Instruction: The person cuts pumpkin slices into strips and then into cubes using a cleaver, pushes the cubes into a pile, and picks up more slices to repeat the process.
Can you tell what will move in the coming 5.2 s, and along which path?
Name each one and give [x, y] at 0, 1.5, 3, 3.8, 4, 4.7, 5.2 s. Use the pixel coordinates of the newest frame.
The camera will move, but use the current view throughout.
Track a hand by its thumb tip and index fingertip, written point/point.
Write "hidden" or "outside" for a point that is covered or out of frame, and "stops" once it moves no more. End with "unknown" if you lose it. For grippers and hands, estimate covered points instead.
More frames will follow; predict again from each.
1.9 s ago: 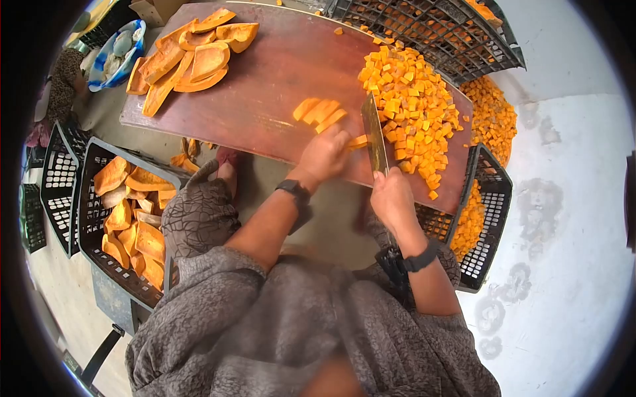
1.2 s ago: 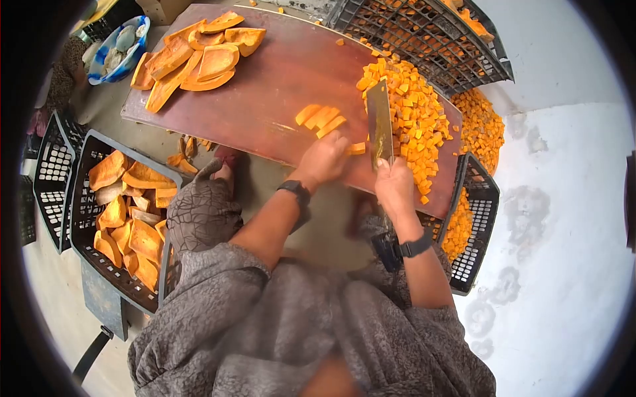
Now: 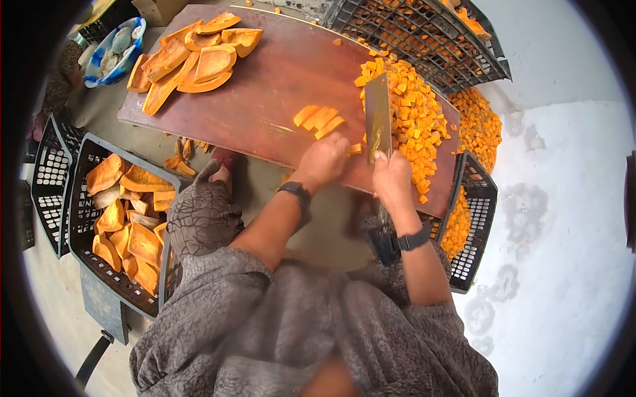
steel cleaver: [378, 119] [357, 154] [366, 154] [375, 129] [372, 135] [370, 120] [354, 146]
pumpkin strip: [330, 127] [331, 126] [345, 145] [349, 145] [351, 147] [347, 148] hidden
left hand: [342, 154]/[344, 150] [322, 144]/[316, 132] [338, 153]/[340, 141] [337, 149]/[340, 147] [338, 150]/[342, 147] [338, 152]/[341, 148] [333, 139]/[328, 120]
right hand: [376, 153]/[381, 163] [357, 190]/[363, 199] [368, 193]/[375, 199] [373, 159]/[379, 166] [372, 172]/[377, 181] [367, 153]/[373, 159] [356, 183]/[362, 191]

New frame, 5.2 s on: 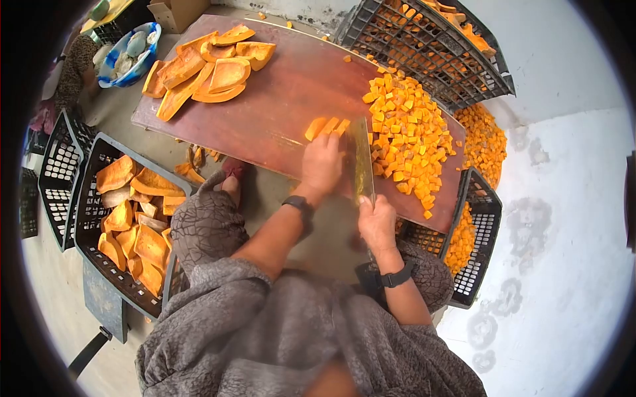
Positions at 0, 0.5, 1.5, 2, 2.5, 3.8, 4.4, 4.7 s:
steel cleaver: [362, 161] [373, 170] [379, 140] [370, 174] [370, 162] [364, 166] [370, 141] [364, 144]
pumpkin strip: [341, 128] [341, 128] [341, 128] [344, 129] [352, 164] [349, 166] [356, 163] [353, 168]
left hand: [341, 153]/[338, 135] [348, 160]/[352, 152] [354, 172]/[356, 167] [338, 145]/[334, 134] [340, 169]/[342, 163] [341, 169]/[343, 165] [342, 170]/[343, 165] [344, 176]/[347, 165]
right hand: [362, 197]/[368, 205] [369, 206]/[372, 213] [377, 170]/[377, 177] [370, 208]/[372, 214] [373, 201]/[379, 205] [365, 202]/[371, 210] [370, 173]/[375, 182] [358, 180]/[359, 185]

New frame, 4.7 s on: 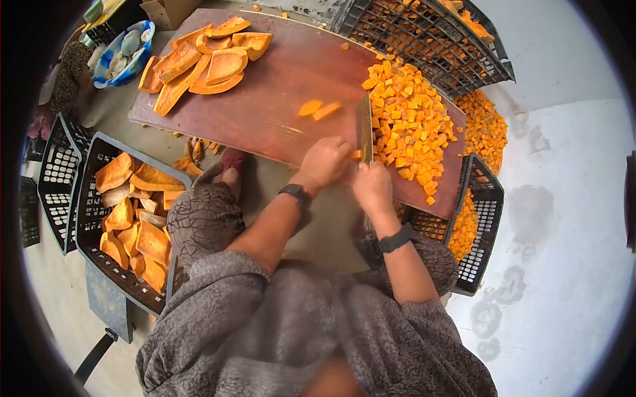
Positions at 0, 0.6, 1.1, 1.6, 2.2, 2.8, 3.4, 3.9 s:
steel cleaver: [365, 130] [368, 144] [360, 137] [358, 144] [383, 148] [361, 141] [363, 139] [356, 135]
pumpkin strip: [327, 111] [327, 111] [327, 111] [326, 110] [353, 137] [349, 146] [348, 147] hidden
left hand: [346, 162]/[348, 151] [346, 161]/[349, 152] [347, 159]/[348, 156] [331, 135]/[332, 115] [341, 143]/[344, 135] [340, 153]/[342, 148] stops
right hand: [359, 166]/[361, 171] [368, 178]/[375, 188] [360, 168]/[366, 176] [371, 180]/[378, 186] [386, 182]/[390, 189] [361, 178]/[370, 183] [367, 176]/[374, 183] [359, 170]/[364, 177]

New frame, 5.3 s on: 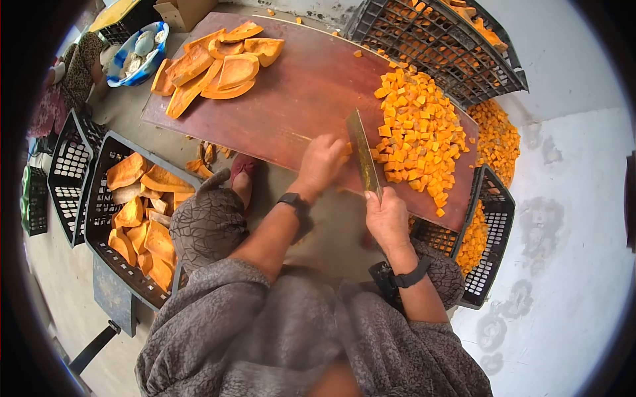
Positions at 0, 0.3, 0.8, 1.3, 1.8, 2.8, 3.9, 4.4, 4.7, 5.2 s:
steel cleaver: [363, 153] [355, 142] [373, 121] [352, 146] [371, 125] [372, 160] [417, 158] [417, 168] [425, 162] [408, 147]
broad pumpkin slice: [238, 70] [238, 70] [238, 70] [238, 70] [238, 70] [240, 64] [237, 73] [239, 71] [272, 84] [309, 124]
left hand: [345, 157]/[344, 147] [343, 152]/[341, 147] [341, 156]/[342, 149] [342, 158]/[341, 152] [343, 155]/[344, 151] [235, 72]/[223, 71] [239, 73]/[243, 56] [229, 69]/[224, 64] [264, 80]/[260, 79] [303, 120]/[296, 111]
right hand: [369, 192]/[378, 197] [361, 181]/[372, 186] [372, 156]/[380, 164] [357, 186]/[368, 191] [372, 156]/[379, 163] [386, 192]/[395, 196] [441, 186]/[441, 190] [440, 190]/[443, 191] [447, 183]/[451, 182] [430, 178]/[427, 181]

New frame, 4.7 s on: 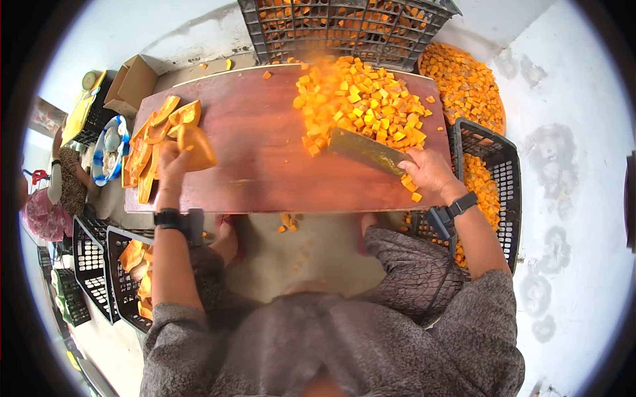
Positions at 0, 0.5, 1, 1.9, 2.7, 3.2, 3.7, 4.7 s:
steel cleaver: [368, 152] [329, 148] [322, 146] [294, 153] [263, 165] [258, 172] [269, 166] [260, 170]
broad pumpkin slice: [196, 148] [242, 166] [255, 178] [252, 182] [256, 180] stops
left hand: [188, 148]/[185, 148] [234, 166]/[228, 159] [235, 181]/[233, 175] [248, 194]/[238, 174] [263, 199]/[245, 179] [262, 195]/[246, 179] [263, 194]/[249, 179] [261, 193]/[244, 177]
right hand: [401, 164]/[409, 160] [366, 171]/[367, 175] [341, 172]/[351, 178] [310, 180]/[317, 184] [284, 190]/[296, 188] [277, 202]/[293, 201] [289, 191]/[303, 192] [277, 195]/[295, 195]

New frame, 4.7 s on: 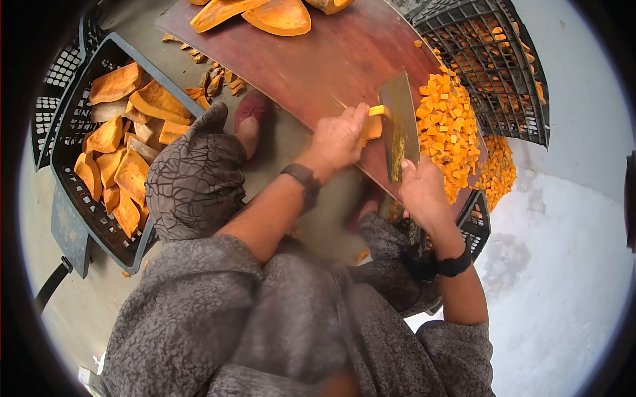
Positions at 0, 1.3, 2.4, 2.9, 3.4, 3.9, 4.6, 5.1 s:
steel cleaver: [399, 126] [384, 97] [395, 116] [395, 117] [395, 113] [392, 117] [383, 107] [385, 91]
right hand: [405, 162]/[408, 170] [380, 136]/[386, 140] [399, 158]/[405, 168] [398, 154]/[405, 160] [400, 145]/[404, 156] [394, 153]/[398, 159] [378, 146]/[387, 155] [378, 129]/[386, 135]

